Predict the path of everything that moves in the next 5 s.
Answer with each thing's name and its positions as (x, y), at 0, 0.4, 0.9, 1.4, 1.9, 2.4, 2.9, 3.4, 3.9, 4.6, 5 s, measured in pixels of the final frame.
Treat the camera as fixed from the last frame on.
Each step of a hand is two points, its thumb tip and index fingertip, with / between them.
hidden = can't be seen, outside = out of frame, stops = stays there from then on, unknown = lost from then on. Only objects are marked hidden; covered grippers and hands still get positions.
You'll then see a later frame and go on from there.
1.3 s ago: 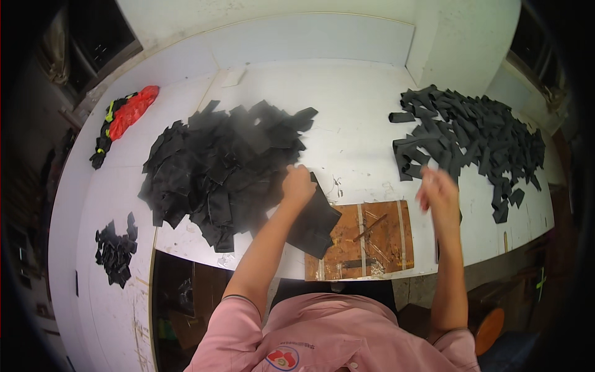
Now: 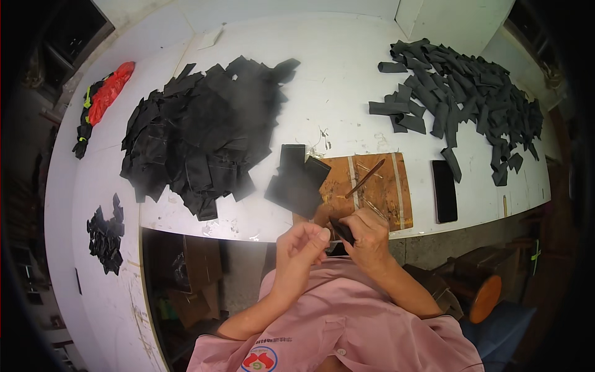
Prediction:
black fabric sleeve: (341, 230) (340, 235) (339, 229) (333, 227) (336, 228) (350, 246) (378, 196) (355, 182) (377, 183) (375, 184) (371, 184)
left hand: (327, 233)/(325, 236) (331, 236)/(329, 237) (329, 231)/(330, 230) (328, 232)/(327, 227) (331, 226)/(329, 214) (349, 254)/(365, 217) (363, 189)/(372, 163) (339, 173)/(353, 162) (366, 185)/(368, 170) (382, 189)/(381, 177) (375, 184)/(377, 174)
right hand: (338, 227)/(345, 224) (353, 231)/(355, 230) (352, 232)/(352, 228) (340, 234)/(343, 225) (345, 225)/(341, 229) (358, 212)/(356, 222) (389, 170)/(389, 180) (363, 166)/(364, 179) (369, 170)/(369, 173) (362, 197)/(362, 192) (359, 195)/(358, 187)

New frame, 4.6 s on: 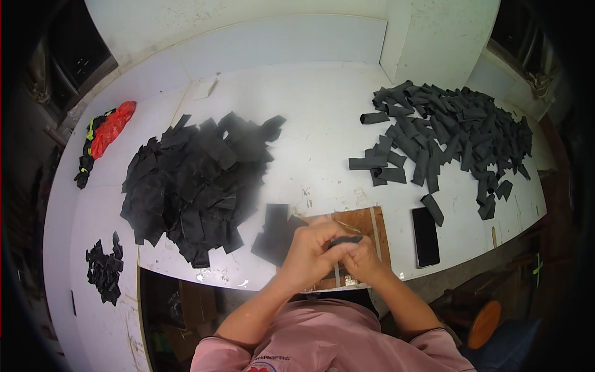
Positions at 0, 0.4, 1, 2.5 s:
black fabric sleeve: (345, 242) (340, 243) (402, 123) hidden
black fabric sleeve: (276, 217) (276, 217) (277, 215) (316, 274)
left hand: (347, 249)/(347, 238) (339, 247)/(341, 238) (271, 209)/(261, 203) (299, 268)/(301, 271)
right hand: (336, 252)/(337, 247) (332, 251)/(331, 245) (367, 176)/(365, 190) (330, 283)/(333, 283)

